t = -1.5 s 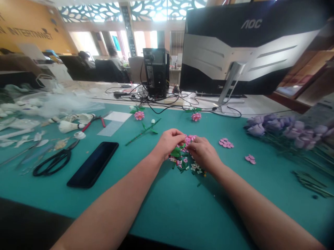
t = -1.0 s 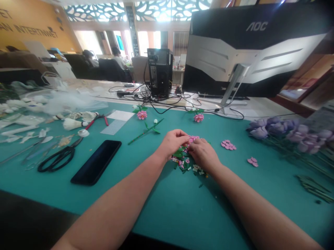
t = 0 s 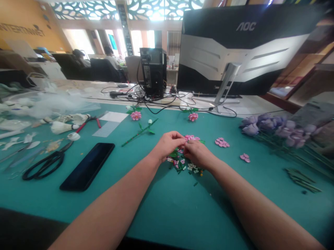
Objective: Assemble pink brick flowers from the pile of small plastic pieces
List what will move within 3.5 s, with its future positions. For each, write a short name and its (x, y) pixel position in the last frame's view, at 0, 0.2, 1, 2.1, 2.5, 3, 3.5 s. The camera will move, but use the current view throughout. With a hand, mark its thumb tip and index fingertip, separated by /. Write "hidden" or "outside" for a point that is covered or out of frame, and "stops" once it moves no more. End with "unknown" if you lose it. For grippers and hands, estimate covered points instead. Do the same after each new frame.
right hand: (187, 153)/(186, 154) (186, 153)/(185, 154) (187, 140)/(188, 139) (186, 140)/(189, 141) (186, 140)/(188, 141) (187, 141)/(188, 142) (188, 139)/(185, 142)

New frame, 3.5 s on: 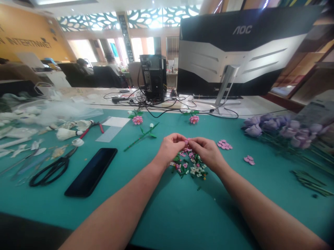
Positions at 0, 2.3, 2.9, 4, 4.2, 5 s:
pink brick petal: (187, 142) (179, 136) stops
left hand: (188, 142)/(187, 142) (179, 138)/(180, 135) stops

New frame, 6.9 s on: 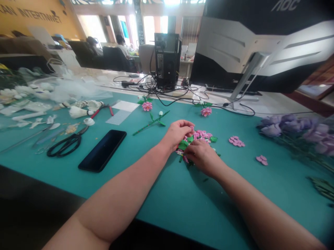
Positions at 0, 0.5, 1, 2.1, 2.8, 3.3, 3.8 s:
pink brick petal: (193, 128) (193, 128) (193, 128) (202, 131) (204, 130) (205, 130) (216, 126)
left hand: (192, 130)/(194, 127) (192, 129)/(194, 127) (192, 131)/(194, 128) (200, 133)/(200, 132) (202, 132)/(202, 132) (202, 132)/(202, 133) (202, 127)/(198, 132)
right hand: (188, 153)/(185, 155) (187, 157)/(186, 158) (187, 155)/(188, 159) (199, 133)/(204, 132) (200, 133)/(205, 131) (200, 133)/(205, 132) (210, 128)/(211, 127)

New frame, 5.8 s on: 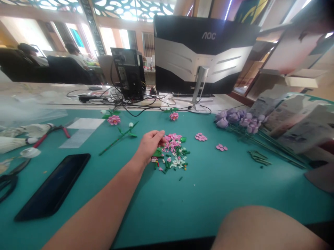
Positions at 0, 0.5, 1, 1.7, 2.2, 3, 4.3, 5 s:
left hand: (165, 131)/(164, 140) (165, 131)/(164, 141) (161, 132)/(163, 137) (157, 135)/(159, 134) (161, 136)/(162, 135) (167, 137)/(169, 143) (161, 134)/(161, 137) (162, 136)/(162, 139)

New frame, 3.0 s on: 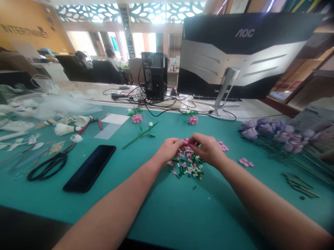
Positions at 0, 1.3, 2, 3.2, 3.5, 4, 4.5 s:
small pink brick piece: (186, 142) (179, 140) (179, 140) (184, 141) stops
left hand: (185, 141)/(186, 147) (179, 137)/(179, 140) (180, 139)/(179, 141) (185, 141)/(183, 141) stops
right hand: (191, 144)/(190, 145) (183, 155)/(184, 155) (188, 148)/(188, 149) (185, 142)/(186, 142) (185, 141)/(187, 142) stops

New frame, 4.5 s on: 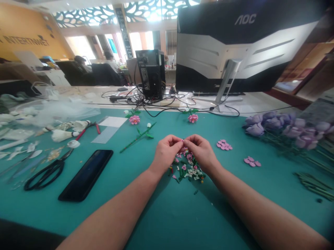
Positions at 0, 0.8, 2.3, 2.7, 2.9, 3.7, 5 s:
small pink brick piece: (183, 141) (183, 140) (176, 137) (176, 137) (176, 137) (178, 139) (182, 142)
left hand: (185, 142)/(182, 143) (182, 139)/(180, 140) (175, 136)/(175, 137) (175, 137)/(175, 137) (176, 137)/(176, 137) (178, 138)/(177, 139) (181, 144)/(179, 142)
right hand: (184, 140)/(186, 144) (184, 138)/(183, 143) (188, 153)/(186, 154) (190, 154)/(186, 156) (190, 154)/(187, 156) (186, 155)/(188, 157) (185, 144)/(185, 142)

